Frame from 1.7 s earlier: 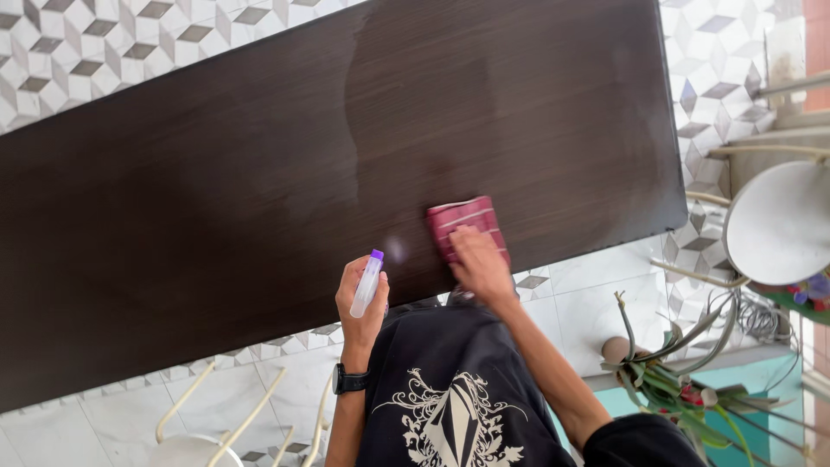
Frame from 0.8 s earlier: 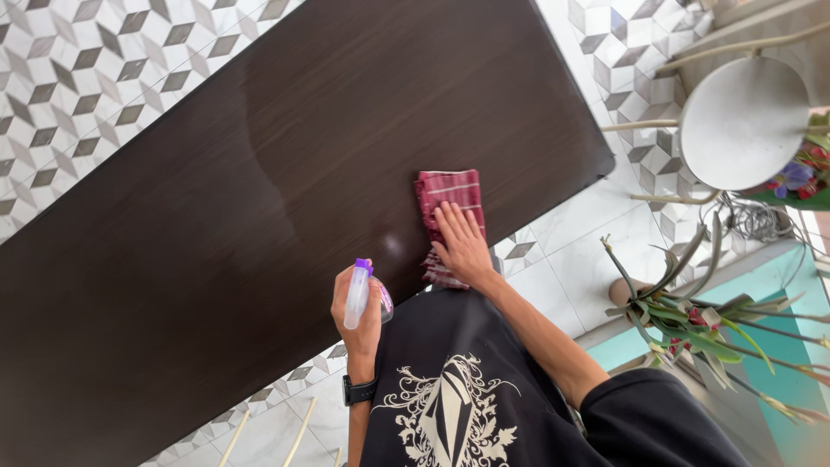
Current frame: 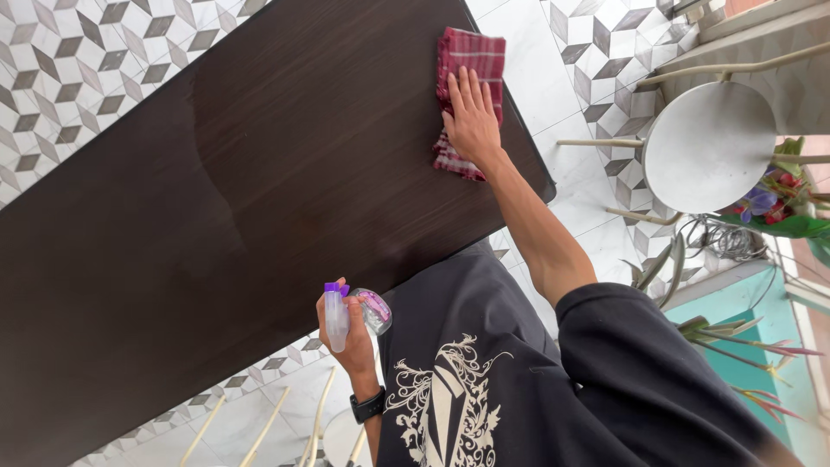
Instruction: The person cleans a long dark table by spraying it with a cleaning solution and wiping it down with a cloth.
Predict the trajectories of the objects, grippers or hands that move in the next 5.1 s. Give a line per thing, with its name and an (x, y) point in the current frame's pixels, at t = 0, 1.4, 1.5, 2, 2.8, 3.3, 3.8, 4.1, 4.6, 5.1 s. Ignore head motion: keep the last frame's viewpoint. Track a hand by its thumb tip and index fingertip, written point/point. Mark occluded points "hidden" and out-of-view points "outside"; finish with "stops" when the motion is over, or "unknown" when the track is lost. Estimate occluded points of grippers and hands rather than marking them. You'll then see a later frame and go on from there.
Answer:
red plaid cloth: (468, 96) (562, 85) (572, 105) (610, 85) outside (528, 120) outside (412, 39) (538, 115) outside
clear spray bottle with purple nozzle: (351, 314) (428, 234) (426, 224) (427, 201) (506, 198) (526, 178) (477, 211) (432, 251) (403, 178) (361, 222)
left hand: (353, 298)/(341, 283) (439, 220)/(429, 208) (436, 208)/(425, 195) (436, 188)/(425, 177) (508, 180)/(491, 172) (528, 162)/(511, 150) (484, 197)/(469, 189) (437, 235)/(421, 228) (408, 156)/(399, 151) (361, 202)/(342, 205)
right hand: (447, 115)/(456, 77) (535, 101)/(551, 65) (546, 127)/(561, 91) (591, 95)/(606, 60) outside (543, 146)/(520, 122) outside (400, 88)/(393, 28) (518, 148)/(520, 102) (459, 23)/outside

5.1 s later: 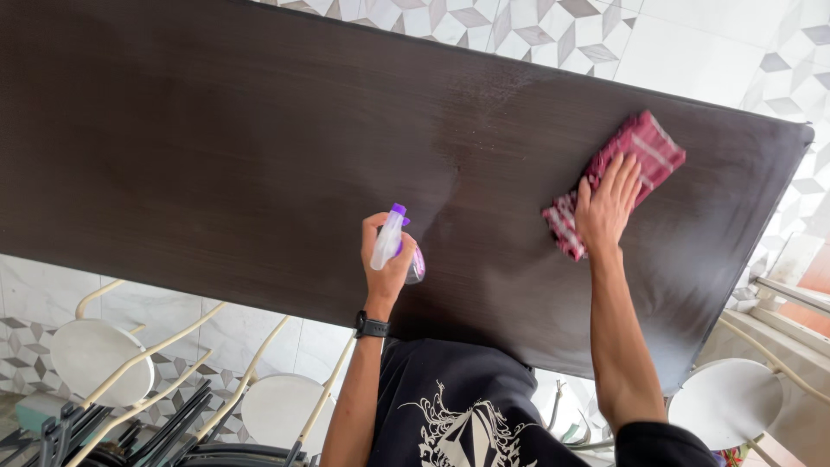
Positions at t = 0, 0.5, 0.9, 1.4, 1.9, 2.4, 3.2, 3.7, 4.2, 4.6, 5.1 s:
red plaid cloth: (615, 182) (465, 122) (500, 244) (584, 94) (420, 186) (601, 172) (422, 249) (617, 176) (447, 197) (449, 298) (432, 241)
clear spray bottle with purple nozzle: (396, 244) (342, 174) (347, 166) (357, 175) (339, 167) (353, 166) (353, 161) (354, 155) (352, 158) (345, 153) (322, 157)
left hand: (411, 232)/(394, 218) (358, 170)/(338, 159) (354, 160)/(339, 151) (369, 158)/(353, 160) (351, 144)/(336, 148) (364, 143)/(348, 146) (364, 141)/(352, 146) (361, 140)/(352, 143) (358, 146)/(349, 146) (366, 146)/(350, 143) (342, 157)/(330, 145)
right hand: (580, 181)/(620, 155) (438, 149)/(447, 109) (486, 264)/(486, 232) (552, 103)/(579, 62) (409, 215)/(404, 177) (571, 186)/(594, 150) (414, 280)/(406, 245) (581, 191)/(607, 157) (422, 220)/(432, 183) (425, 321)/(433, 291) (393, 242)/(427, 223)

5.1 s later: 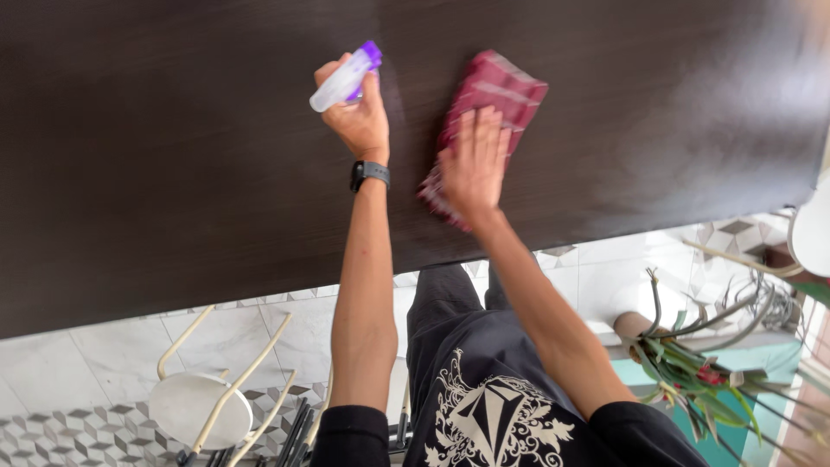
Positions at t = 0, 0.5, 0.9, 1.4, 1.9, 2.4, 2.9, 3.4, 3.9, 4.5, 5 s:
red plaid cloth: (485, 134) (444, 207) (522, 149) (431, 204) (610, 166) (499, 138) (627, 126) (522, 41) (496, 179) (434, 97) (407, 187)
clear spray bottle with purple nozzle: (348, 79) (223, 101) (227, 129) (360, 216) (398, 222) (439, 224) (445, 218) (445, 232) (420, 237) (367, 276) (353, 269)
left hand: (367, 71)/(351, 61) (231, 93)/(222, 88) (241, 128)/(228, 110) (376, 207)/(370, 199) (415, 210)/(409, 203) (453, 211)/(447, 206) (460, 209)/(448, 201) (454, 221)/(439, 213) (427, 228)/(409, 222) (378, 261)/(361, 245) (363, 256)/(358, 246)
right hand: (446, 154)/(474, 116) (416, 237)/(431, 205) (491, 140)/(529, 125) (409, 230)/(424, 194) (590, 165)/(623, 143) (483, 169)/(490, 131) (595, 139)/(621, 106) (487, 74)/(504, 26) (496, 211)/(481, 178) (407, 129)/(418, 85) (415, 230)/(399, 199)

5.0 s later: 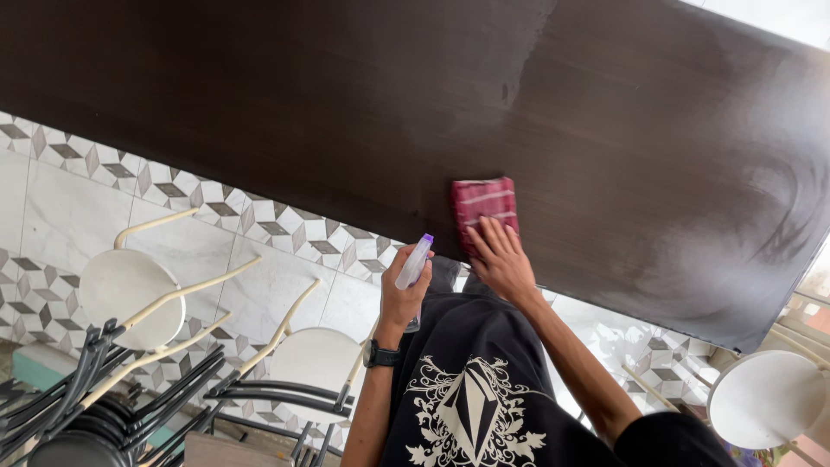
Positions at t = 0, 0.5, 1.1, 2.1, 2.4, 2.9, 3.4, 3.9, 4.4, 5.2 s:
red plaid cloth: (486, 218) (545, 184) (434, 163) (446, 165) (467, 192) (480, 151) (503, 198) (448, 160) (519, 172) (478, 205)
clear spray bottle with purple nozzle: (414, 270) (414, 252) (379, 238) (349, 234) (346, 231) (332, 237) (339, 226) (343, 234) (367, 228) (390, 221)
left hand: (430, 263)/(428, 251) (434, 252)/(425, 245) (396, 235)/(389, 221) (361, 229)/(356, 214) (360, 226)/(354, 211) (343, 225)/(339, 212) (353, 215)/(351, 205) (357, 223)/(352, 212) (379, 215)/(372, 203) (402, 208)/(394, 198)
right hand: (471, 259)/(474, 225) (515, 203)/(532, 171) (420, 198)/(416, 166) (426, 189)/(429, 158) (451, 231)/(450, 201) (455, 171)/(462, 140) (476, 229)/(483, 198) (435, 188)/(432, 156) (498, 204)/(503, 168) (471, 240)/(465, 208)

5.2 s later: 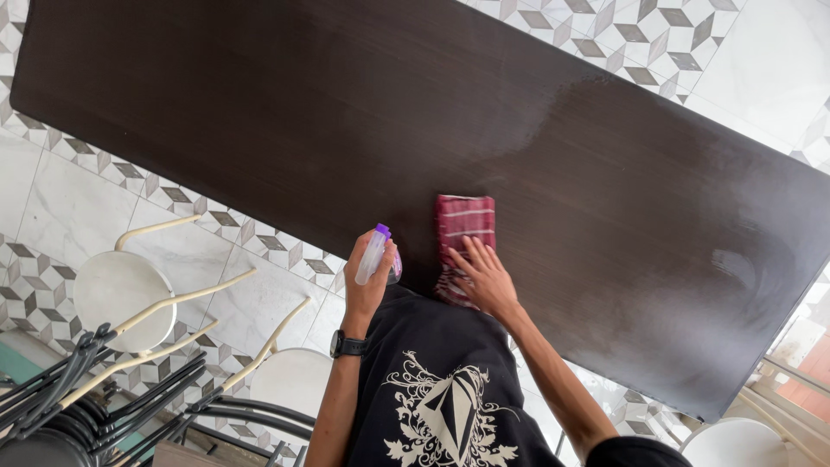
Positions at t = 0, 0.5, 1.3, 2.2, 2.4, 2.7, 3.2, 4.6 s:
red plaid cloth: (466, 244) (566, 168) (558, 278) (509, 245) (586, 252) (658, 161) (510, 188) (676, 153)
clear spray bottle with purple nozzle: (377, 256) (374, 259) (456, 170) (420, 163) (419, 166) (414, 160) (414, 143) (420, 135)
left hand: (391, 246)/(384, 233) (387, 248)/(378, 235) (474, 168)/(471, 144) (440, 155)/(433, 151) (435, 156)/(426, 154) (429, 150)/(421, 147) (430, 130)/(419, 128) (436, 123)/(423, 125)
right hand: (455, 276)/(453, 245) (528, 180)/(555, 154) (515, 283)/(551, 267) (467, 274)/(499, 240) (532, 266)/(577, 242) (591, 165)/(654, 146) (467, 224)/(498, 181) (615, 137)/(701, 139)

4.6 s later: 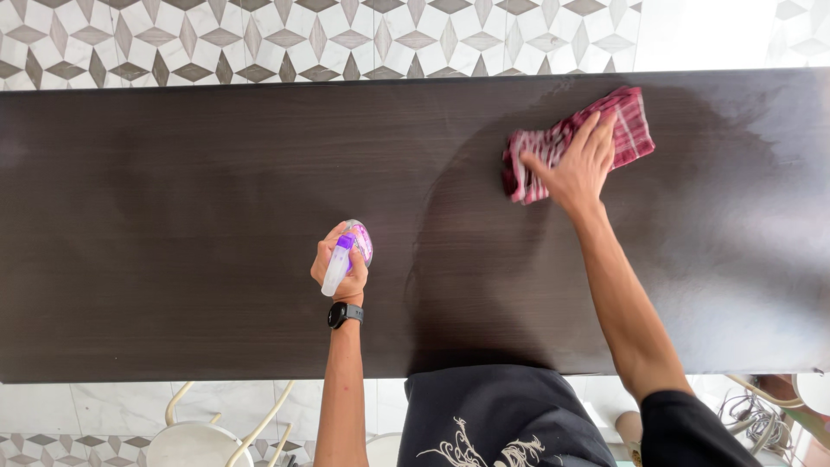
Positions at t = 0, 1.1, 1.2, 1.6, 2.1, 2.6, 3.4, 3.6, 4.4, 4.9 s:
red plaid cloth: (581, 144) (536, 104) (586, 100) (704, 196) (618, 67) (400, 202) (505, 125) (470, 157) (507, 206) (451, 241)
clear spray bottle with purple nozzle: (345, 257) (335, 255) (335, 254) (333, 251) (270, 242) (292, 242) (430, 257) (441, 250) (416, 249) (357, 266)
left hand: (352, 240)/(344, 244) (344, 238)/(335, 243) (343, 237)/(334, 242) (342, 235)/(333, 240) (275, 227)/(271, 228) (297, 227)/(290, 228) (442, 237)/(430, 236) (451, 233)/(440, 233) (428, 235)/(417, 232) (373, 257)/(362, 253)
right hand: (521, 157)/(596, 119) (493, 112)/(539, 62) (543, 108)/(597, 67) (681, 162)/(739, 173) (581, 61)/(619, 31) (368, 232)/(377, 184) (463, 147)/(489, 99) (438, 187)/(451, 142) (459, 203)/(517, 184) (402, 271)/(448, 230)

